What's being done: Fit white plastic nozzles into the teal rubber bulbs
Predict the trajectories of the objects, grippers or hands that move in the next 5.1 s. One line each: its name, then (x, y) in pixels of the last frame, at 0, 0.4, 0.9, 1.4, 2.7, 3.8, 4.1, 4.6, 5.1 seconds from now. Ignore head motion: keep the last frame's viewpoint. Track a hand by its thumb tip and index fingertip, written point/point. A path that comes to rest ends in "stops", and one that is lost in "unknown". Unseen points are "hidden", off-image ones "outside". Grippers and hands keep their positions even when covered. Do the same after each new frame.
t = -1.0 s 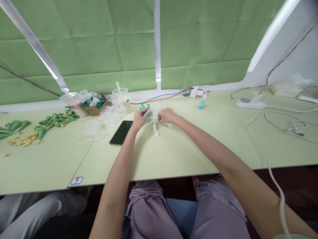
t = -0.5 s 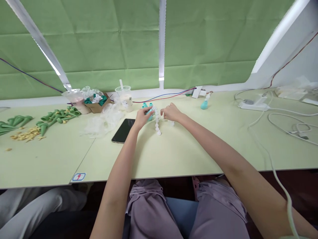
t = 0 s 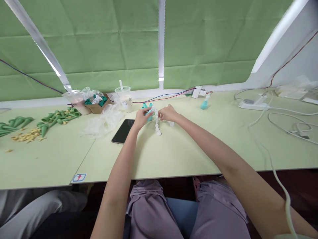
teal rubber bulb: (149, 113) (148, 113) (148, 113) (148, 114) (168, 116) (158, 105) (159, 117) (159, 121) (166, 124)
white plastic nozzle: (153, 109) (153, 109) (153, 109) (153, 110) (169, 115) (181, 107) (173, 122) (173, 125) hidden
left hand: (154, 112)/(153, 107) (154, 112)/(153, 108) (154, 112)/(153, 108) (154, 112)/(153, 108) (169, 117)/(168, 119) (155, 105)/(153, 104) (154, 113)/(152, 112) (152, 118)/(150, 116) (150, 117)/(147, 109)
right hand: (162, 119)/(160, 118) (162, 119)/(160, 119) (164, 118)/(162, 118) (164, 121)/(163, 120) (168, 115)/(168, 113) (182, 107)/(183, 102) (172, 125)/(172, 122) (172, 128)/(173, 124) (172, 129)/(172, 126)

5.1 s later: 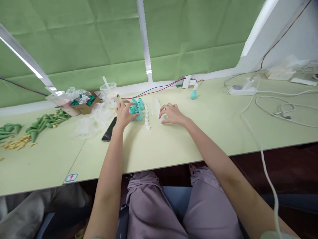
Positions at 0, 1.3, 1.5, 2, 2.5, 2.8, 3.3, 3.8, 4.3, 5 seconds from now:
teal rubber bulb: (133, 110) (150, 114) (150, 115) (146, 113) (132, 108) (131, 109) (132, 109) (140, 111) (141, 110) (126, 105)
white plastic nozzle: hidden (155, 111) (155, 112) (151, 110) (136, 103) (134, 104) (135, 104) (145, 108) (147, 106) (167, 90)
left hand: (138, 113)/(135, 105) (155, 113)/(155, 115) (154, 115)/(154, 117) (150, 113)/(150, 114) (136, 105)/(138, 105) (134, 106)/(136, 106) (135, 106)/(137, 107) (143, 111)/(144, 107) (146, 110)/(145, 112) (131, 101)/(130, 102)
right hand: (161, 123)/(160, 120) (156, 109)/(156, 110) (157, 110)/(157, 111) (161, 101)/(160, 105) (151, 112)/(151, 113) (153, 115)/(152, 115) (154, 116)/(153, 116) (142, 105)/(143, 106) (146, 108)/(145, 105) (164, 88)/(166, 83)

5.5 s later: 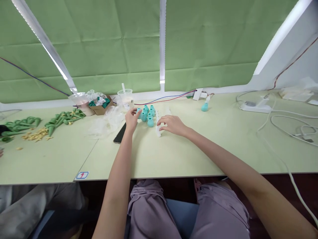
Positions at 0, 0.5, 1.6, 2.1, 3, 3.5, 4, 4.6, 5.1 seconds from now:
teal rubber bulb: (139, 114) (141, 117) (143, 119) stops
left hand: (141, 110)/(140, 110) (142, 114)/(141, 113) (145, 116)/(143, 116) (147, 119)/(146, 118) (145, 119)/(145, 117) (144, 116)/(144, 115) (144, 116)/(145, 115) (148, 118)/(146, 115) (148, 117)/(148, 115)
right hand: (160, 128)/(159, 127) (168, 119)/(167, 118) (183, 126)/(183, 127) (183, 130)/(182, 131) (180, 131)/(179, 129) (177, 124)/(175, 123) (178, 121)/(177, 122) (173, 126)/(171, 126) (160, 133)/(160, 134)

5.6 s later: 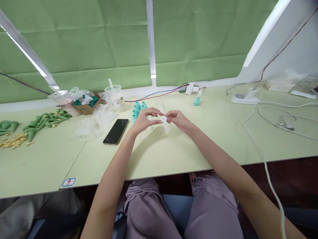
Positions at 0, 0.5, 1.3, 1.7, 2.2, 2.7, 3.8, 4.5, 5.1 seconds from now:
white plastic nozzle: (163, 119) (150, 133) stops
left hand: (163, 121)/(163, 116) (129, 112)/(132, 110) (129, 115)/(133, 114) (131, 114)/(133, 112) (130, 114)/(133, 113) (130, 113)/(133, 113) (134, 110)/(137, 110) (135, 113)/(138, 113) (133, 114)/(136, 114)
right hand: (164, 119)/(163, 119) (151, 130)/(150, 133) (156, 116)/(156, 116) (162, 116)/(161, 117) (169, 128)/(166, 128) (170, 135)/(165, 133) (170, 125)/(167, 123) (169, 134)/(166, 136) (170, 132)/(165, 133)

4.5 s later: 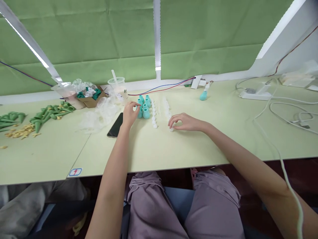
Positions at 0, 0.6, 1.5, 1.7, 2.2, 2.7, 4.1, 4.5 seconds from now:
teal rubber bulb: (203, 96) (203, 96) (201, 96) (185, 95) (160, 111) (144, 108) hidden (139, 119)
white plastic nozzle: (207, 88) (207, 88) (205, 88) (193, 89) (170, 107) (182, 100) (172, 106) (168, 111)
left hand: (139, 107)/(141, 107) (137, 107)/(139, 107) (134, 106)/(136, 105) (135, 101)/(132, 93) (164, 112)/(163, 107) (152, 109)/(149, 108) (159, 110)/(157, 106) (168, 113)/(165, 110)
right hand: (174, 128)/(171, 130) (175, 127)/(169, 127) (200, 90)/(202, 87) (189, 90)/(192, 87) (167, 109)/(167, 106) (177, 100)/(176, 96) (170, 108)/(172, 106) (167, 110)/(169, 109)

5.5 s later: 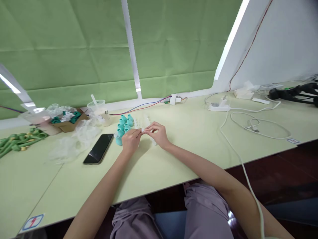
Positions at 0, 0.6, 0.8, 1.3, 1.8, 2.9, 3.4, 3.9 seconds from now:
white plastic nozzle: (143, 131) (143, 131) (143, 131) (143, 129) (135, 129) hidden hidden hidden
left hand: (141, 131)/(141, 132) (141, 131)/(142, 131) (141, 131)/(142, 132) (143, 131)/(142, 131) (133, 128)/(135, 127) (132, 127)/(132, 128) stops
right hand: (143, 131)/(145, 132) (144, 131)/(145, 132) (144, 130)/(145, 132) (145, 129)/(145, 129) (145, 128)/(145, 128) (139, 134)/(139, 134) (139, 133)/(140, 135) (136, 132)/(132, 127)

